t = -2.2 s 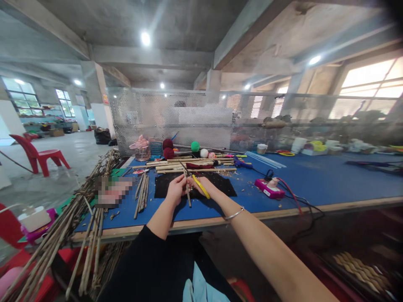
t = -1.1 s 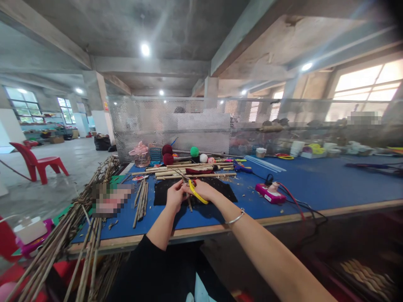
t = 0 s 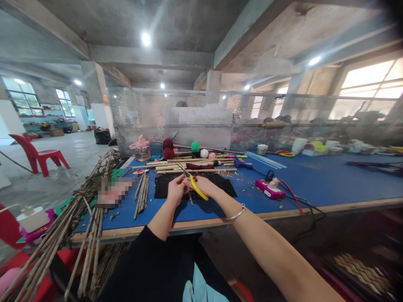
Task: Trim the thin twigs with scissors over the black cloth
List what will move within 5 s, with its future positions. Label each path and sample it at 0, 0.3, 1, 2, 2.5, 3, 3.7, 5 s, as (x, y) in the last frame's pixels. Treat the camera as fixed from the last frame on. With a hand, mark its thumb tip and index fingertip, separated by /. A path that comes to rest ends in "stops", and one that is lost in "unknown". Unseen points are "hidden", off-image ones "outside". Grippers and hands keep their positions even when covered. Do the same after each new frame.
right hand: (184, 183)/(188, 187) (184, 183)/(190, 187) (187, 186)/(192, 187) (184, 187)/(191, 186) (184, 185)/(189, 187) (185, 186)/(190, 186) (190, 185)/(197, 187) (183, 187)/(187, 187)

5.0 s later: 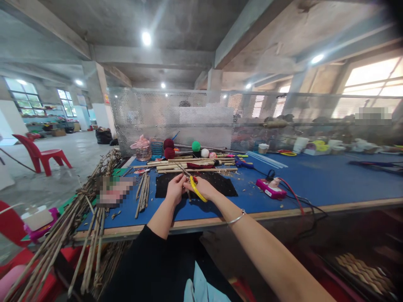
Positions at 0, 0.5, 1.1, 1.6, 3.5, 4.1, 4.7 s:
yellow and red handled scissors: (192, 180) (193, 180) (191, 181) (192, 181) (213, 178) stops
right hand: (184, 187)/(187, 187) (185, 185)/(190, 184) (185, 186)/(192, 183) (185, 186)/(193, 183) (208, 176)/(210, 180) stops

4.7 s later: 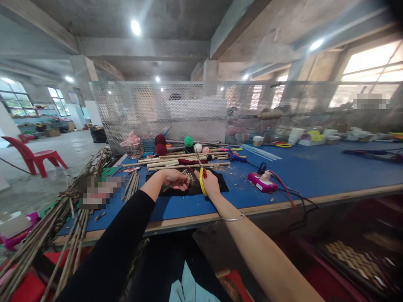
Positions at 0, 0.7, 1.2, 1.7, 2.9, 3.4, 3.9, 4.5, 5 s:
yellow and red handled scissors: (202, 174) (197, 164) (185, 166) (195, 162) (202, 160) (206, 158) (206, 159) (192, 165) (195, 166)
thin brown twig: (170, 185) (169, 176) (168, 171) hidden hidden hidden hidden hidden (167, 171)
right hand: (197, 173)/(200, 177) (195, 170)/(195, 171) (187, 169)/(186, 167) (196, 167)/(195, 165) (200, 163)/(200, 162) (203, 160)/(202, 160) (202, 161)/(202, 160) (197, 168)/(196, 166) (198, 168)/(197, 167)

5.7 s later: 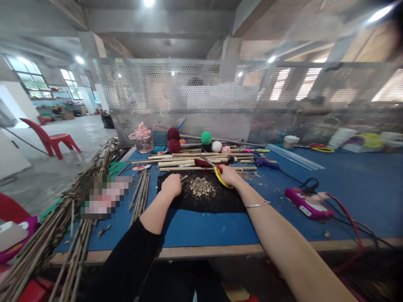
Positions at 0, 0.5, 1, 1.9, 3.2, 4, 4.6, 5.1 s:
yellow and red handled scissors: (216, 170) (213, 170) (233, 198) (207, 185) stops
thin brown twig: (183, 179) (178, 180) (182, 184) (190, 195) (196, 197) (197, 199) stops
left hand: (182, 183)/(181, 182) (180, 187)/(177, 184) (175, 186)/(170, 183) (197, 180)/(198, 180) (203, 189)/(200, 178) (204, 191)/(201, 179) (203, 190)/(201, 179) (206, 193)/(203, 181)
right hand: (220, 174)/(218, 173) (209, 178)/(209, 173) (233, 201)/(240, 199) (200, 188)/(205, 189) (197, 196)/(202, 186) (198, 197)/(202, 186) (198, 195)/(206, 192) (198, 195)/(207, 188)

